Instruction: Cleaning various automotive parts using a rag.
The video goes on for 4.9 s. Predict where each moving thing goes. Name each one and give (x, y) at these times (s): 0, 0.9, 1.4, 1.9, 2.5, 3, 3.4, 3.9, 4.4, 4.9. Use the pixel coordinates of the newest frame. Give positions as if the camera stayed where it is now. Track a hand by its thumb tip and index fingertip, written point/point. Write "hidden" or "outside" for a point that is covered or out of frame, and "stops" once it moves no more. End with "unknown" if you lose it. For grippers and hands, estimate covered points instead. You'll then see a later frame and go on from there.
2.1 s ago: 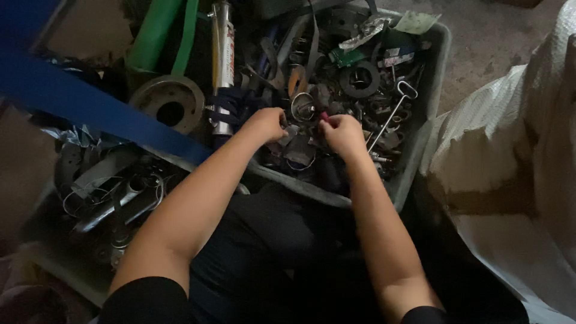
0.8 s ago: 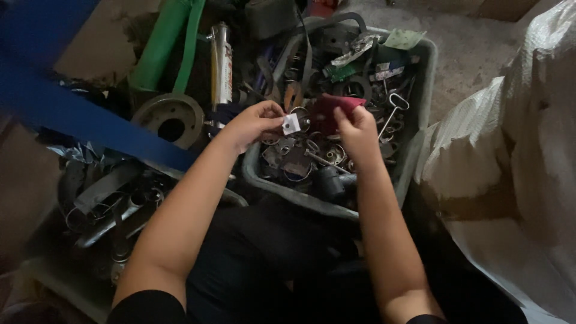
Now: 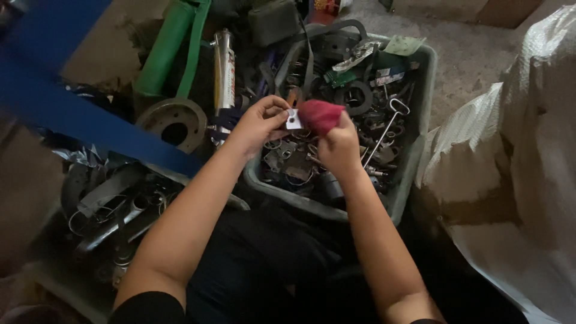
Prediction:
red rag: (320, 116) (308, 121) (329, 122) (324, 126) (317, 135) (324, 135) (359, 119) (317, 151) (308, 155) (355, 123)
small silver metal clip: (293, 119) (286, 115) (283, 104) (299, 118) (301, 128) (308, 127) (304, 114) (307, 124) (304, 120) (281, 124)
left hand: (287, 112)/(287, 110) (282, 107)/(281, 103) (272, 104)/(272, 103) (288, 126)/(292, 122) (292, 131)/(293, 127) (292, 131)/(300, 129) (294, 130)/(296, 135) (294, 126)/(292, 123) (291, 117)/(289, 116) (275, 115)/(275, 111)
right hand: (319, 129)/(309, 116) (304, 147)/(294, 127) (335, 124)/(335, 106) (322, 141)/(315, 130) (318, 144)/(312, 134) (326, 143)/(319, 136) (368, 106)/(365, 91) (324, 122)/(305, 114) (315, 129)/(300, 122) (365, 106)/(351, 105)

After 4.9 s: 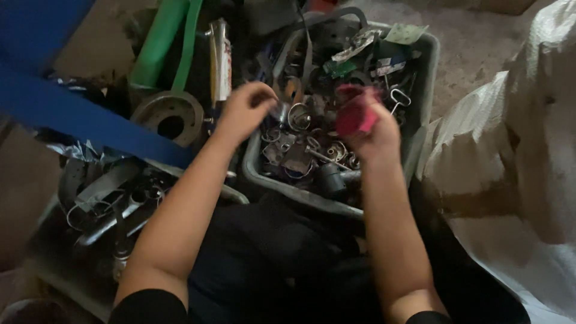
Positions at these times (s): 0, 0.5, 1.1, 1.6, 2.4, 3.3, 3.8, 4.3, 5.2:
red rag: (356, 112) (347, 115) (346, 114) (345, 113) (329, 110) (295, 128) (287, 132) (306, 123) (327, 130)
small silver metal clip: (280, 112) (286, 143) (284, 145) (284, 145) hidden hidden hidden hidden hidden
left hand: (274, 103)/(273, 98) (284, 146)/(282, 139) (264, 156)/(259, 144) (265, 150)/(260, 143) (252, 126)/(249, 116) (276, 139)/(277, 128) (272, 133)/(277, 113) (280, 135)/(284, 109) (285, 137)/(288, 106)
right hand: (366, 94)/(352, 92) (363, 96)/(355, 90) (358, 98)/(349, 88) (356, 96)/(344, 86) (350, 99)/(333, 98) (299, 138)/(299, 132) (304, 148)/(297, 142) (316, 120)/(309, 114) (332, 121)/(331, 108)

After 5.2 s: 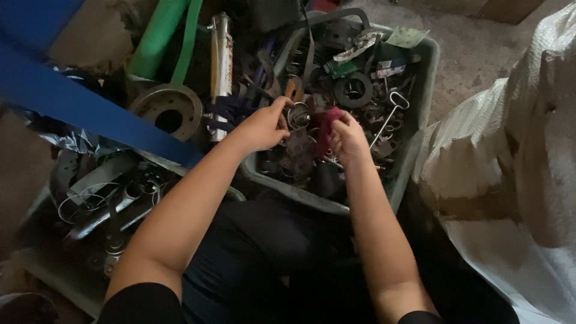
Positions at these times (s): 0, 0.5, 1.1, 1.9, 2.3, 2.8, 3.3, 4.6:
red rag: (328, 130) (300, 134) (302, 144) (305, 137) (302, 138) (331, 122) (324, 126) (306, 117)
left hand: (287, 135)/(291, 105) (288, 139)/(301, 106) (283, 136)/(293, 119) (290, 132)/(290, 109) (290, 130)/(290, 108) (284, 129)/(282, 106) (284, 128)/(283, 109) (288, 135)/(293, 126)
right hand: (333, 122)/(332, 109) (306, 146)/(304, 110) (302, 144)/(306, 134) (311, 122)/(307, 122) (303, 134)/(304, 127) (349, 113)/(341, 107) (347, 113)/(329, 107) (301, 125)/(299, 122)

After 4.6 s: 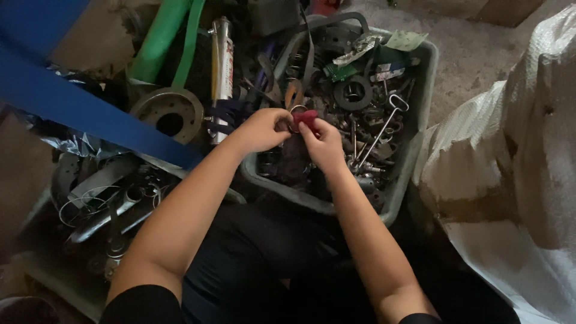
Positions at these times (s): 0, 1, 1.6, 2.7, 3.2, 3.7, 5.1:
red rag: (305, 119) (297, 118) (297, 125) (358, 100) (296, 143) (306, 120) (304, 131)
gray brake pad with dotted pattern: (294, 155) (294, 155) (294, 155) (294, 155) hidden hidden (288, 120)
small dark metal part: (287, 124) (281, 122) (281, 123) (283, 122) (283, 126) (288, 105) hidden
left hand: (287, 136)/(292, 128) (286, 137)/(290, 126) (287, 137)/(286, 129) (286, 134)/(288, 123) (284, 136)/(287, 129) (284, 114)/(288, 107) (280, 120)/(286, 119)
right hand: (300, 127)/(298, 124) (298, 135)/(302, 130) (304, 122)/(309, 119) (376, 109)/(370, 107) (302, 166)/(297, 157) (300, 139)/(319, 123) (313, 155)/(296, 111)

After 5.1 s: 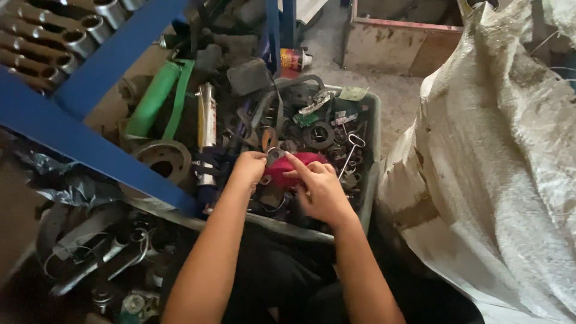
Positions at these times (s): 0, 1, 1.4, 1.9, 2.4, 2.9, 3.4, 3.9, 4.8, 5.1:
red rag: (293, 168) (310, 160) (306, 175) (304, 163) (310, 184) (299, 162) (302, 166) (364, 143) (299, 175) (307, 186)
gray brake pad with dotted pattern: (275, 158) (289, 149) (287, 149) (284, 148) (280, 162) (277, 174) (281, 181) (295, 175) hidden hidden
left hand: (266, 158)/(270, 158) (280, 147)/(283, 141) (300, 142)/(296, 151) (285, 149)/(294, 146) (298, 150)/(309, 162) (273, 126)/(295, 144) (281, 132)/(300, 146) (286, 138)/(298, 151) (296, 143)/(307, 147) (310, 176)/(313, 157)
right hand: (300, 188)/(287, 152) (327, 158)/(322, 157) (330, 160)/(321, 161) (326, 163)/(321, 152) (329, 158)/(321, 159) (303, 200)/(292, 167) (321, 176)/(308, 159) (383, 153)/(372, 144) (319, 165)/(313, 151) (324, 160)/(320, 145)

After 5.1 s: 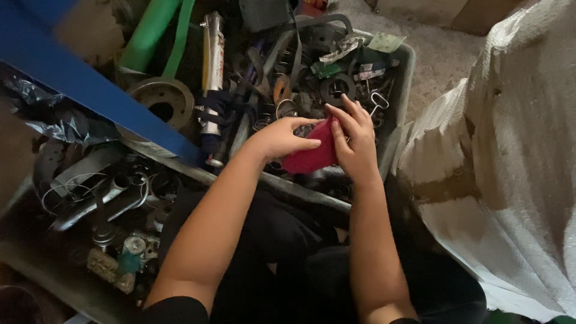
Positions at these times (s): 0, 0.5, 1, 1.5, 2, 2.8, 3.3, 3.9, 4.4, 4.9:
red rag: (315, 151) (305, 138) (305, 130) (348, 125) (302, 116) (304, 118) (294, 115) (333, 135) (308, 118) (299, 138)
gray brake pad with dotted pattern: hidden hidden (279, 147) (303, 140) (287, 144) (289, 113) (291, 92) (297, 116) (291, 110) (279, 99)
left hand: (318, 141)/(322, 121) (294, 96)/(316, 120) (282, 89)/(309, 111) (293, 94)/(310, 117) (278, 87)/(299, 102) (279, 87)/(298, 102) (254, 76)/(282, 82) (266, 81)/(294, 87) (265, 79)/(286, 84) (252, 74)/(275, 76)
right hand: (335, 123)/(330, 105) (313, 149)/(315, 133) (317, 152)/(302, 137) (376, 122)/(361, 110) (314, 143)/(299, 117) (314, 144)/(297, 115) (298, 146)/(277, 130) (366, 123)/(358, 114) (307, 136)/(306, 125) (306, 138)/(304, 131)

